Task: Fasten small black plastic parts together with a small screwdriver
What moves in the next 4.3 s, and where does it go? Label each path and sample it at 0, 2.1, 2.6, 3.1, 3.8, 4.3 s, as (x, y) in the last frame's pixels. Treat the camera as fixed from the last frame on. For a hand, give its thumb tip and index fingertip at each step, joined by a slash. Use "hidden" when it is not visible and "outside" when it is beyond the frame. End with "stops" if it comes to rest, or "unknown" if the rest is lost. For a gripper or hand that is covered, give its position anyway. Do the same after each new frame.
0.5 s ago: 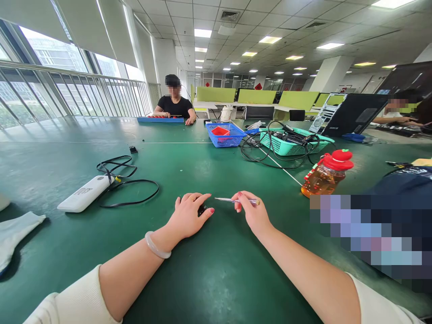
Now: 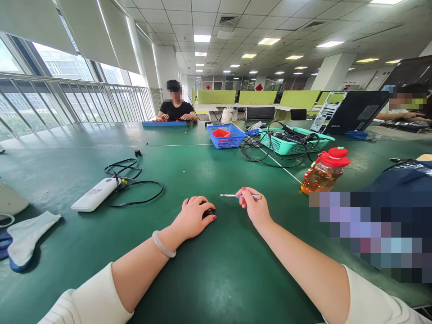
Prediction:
small screwdriver: (241, 195) (236, 201) stops
black plastic housing: (208, 213) (75, 253) hidden hidden (73, 262) (70, 257)
left hand: (215, 217)/(215, 211) (72, 246)/(80, 231) unknown
right hand: (241, 187)/(236, 199) (234, 193)/(232, 204) (233, 192)/(232, 204) (234, 193)/(232, 205) stops

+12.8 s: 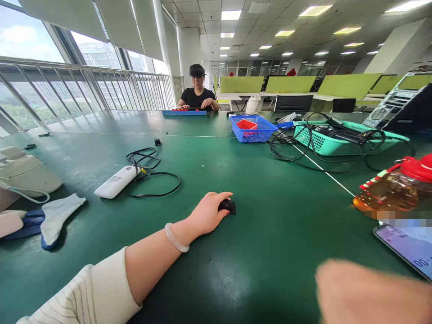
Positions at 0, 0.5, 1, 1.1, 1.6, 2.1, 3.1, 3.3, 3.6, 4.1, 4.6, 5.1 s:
small screwdriver: hidden (246, 240) (242, 236) (244, 234) (253, 220) (258, 200) (251, 225) (253, 222) (254, 217) (261, 200) (258, 205) (253, 218)
small round black plastic part: (229, 203) (231, 205) (231, 205) (232, 205) (228, 201) (229, 201) (232, 204) (228, 201) (230, 199) (235, 195) (237, 199) (237, 199)
left hand: (227, 211)/(233, 195) (226, 210)/(230, 201) (226, 210)/(230, 203) (226, 210)/(230, 203) (228, 210)/(230, 203) (228, 211)/(231, 203) (227, 210)/(232, 202) (227, 211)/(230, 203) (228, 212)/(228, 201) (229, 214)/(231, 201) stops

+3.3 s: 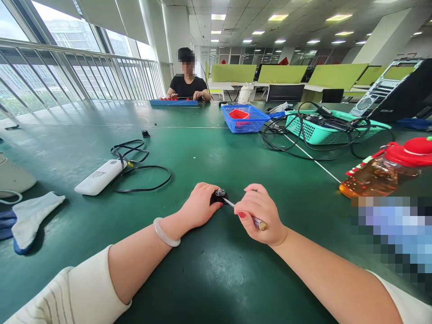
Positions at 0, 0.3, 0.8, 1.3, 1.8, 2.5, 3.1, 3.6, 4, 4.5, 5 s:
small screwdriver: (244, 212) (245, 207) (252, 190) (249, 196) (244, 209) (244, 200) (252, 193) (253, 196) (257, 199) (257, 189) (260, 184)
black plastic housing: (217, 198) (216, 198) (218, 199) (219, 199) (218, 199) (216, 199) (216, 199) (216, 194) (212, 192) (218, 202) (236, 225)
small round black plastic part: (220, 193) (221, 190) (226, 187) (229, 190) (229, 190) (229, 190) (227, 191) (227, 193) (226, 196) (226, 200) (243, 224)
left hand: (219, 203)/(222, 194) (219, 204)/(219, 193) (221, 206)/(223, 193) (221, 206)/(225, 192) (222, 209)/(225, 193) (224, 205)/(225, 192) (210, 189)/(212, 189) (217, 194)/(221, 189) (209, 196)/(218, 185) (228, 211)/(228, 193) (247, 233)/(251, 219)
right hand: (240, 208)/(238, 217) (242, 203)/(240, 212) (250, 176)/(248, 194) (244, 181)/(246, 200) (236, 198)/(240, 215) (237, 191)/(241, 207) (244, 181)/(248, 198) (246, 183)/(251, 203) (255, 184)/(253, 204) (256, 176)/(253, 193) (260, 171)/(256, 186)

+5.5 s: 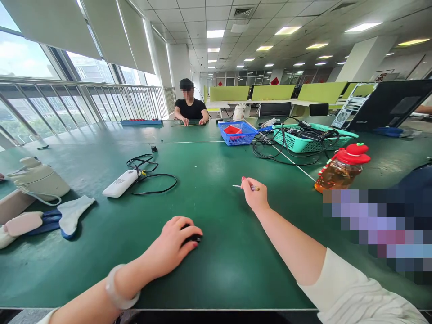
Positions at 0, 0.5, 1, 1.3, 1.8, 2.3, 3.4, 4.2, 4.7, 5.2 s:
small screwdriver: (246, 187) (245, 187) (244, 188) (244, 189) (244, 190) (242, 190) (242, 190) (242, 190) (232, 185) (236, 191)
black plastic housing: (191, 239) (100, 232) (100, 231) (100, 232) (100, 231) (101, 233) hidden (102, 230) (195, 208) (211, 194)
small round black plastic part: (196, 238) (107, 208) (112, 218) (113, 218) (114, 218) (116, 220) (107, 227) hidden hidden (219, 192)
left hand: (195, 241)/(202, 237) (109, 208)/(113, 203) (104, 211)/(113, 210) (104, 209)/(112, 209) (105, 210)/(113, 210) (110, 212)/(114, 213) unknown
right hand: (243, 178)/(245, 192) (242, 180)/(244, 192) (240, 180)/(243, 194) (240, 181)/(243, 194) (239, 181)/(243, 194) (238, 182)/(242, 195) (237, 182)/(241, 196) (237, 183)/(241, 197) (229, 190)/(227, 186) (229, 190)/(232, 195)

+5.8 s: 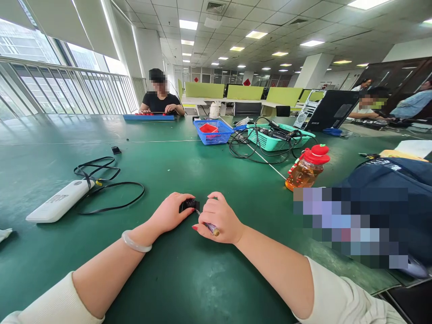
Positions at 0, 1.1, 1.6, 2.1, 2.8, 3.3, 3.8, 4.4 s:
right hand: (193, 226)/(204, 228) (192, 224)/(201, 224) (193, 223)/(201, 224) (198, 217)/(199, 220) (204, 219)/(201, 221) (202, 221)/(200, 223) (205, 222)/(201, 225) (202, 216)/(197, 217)

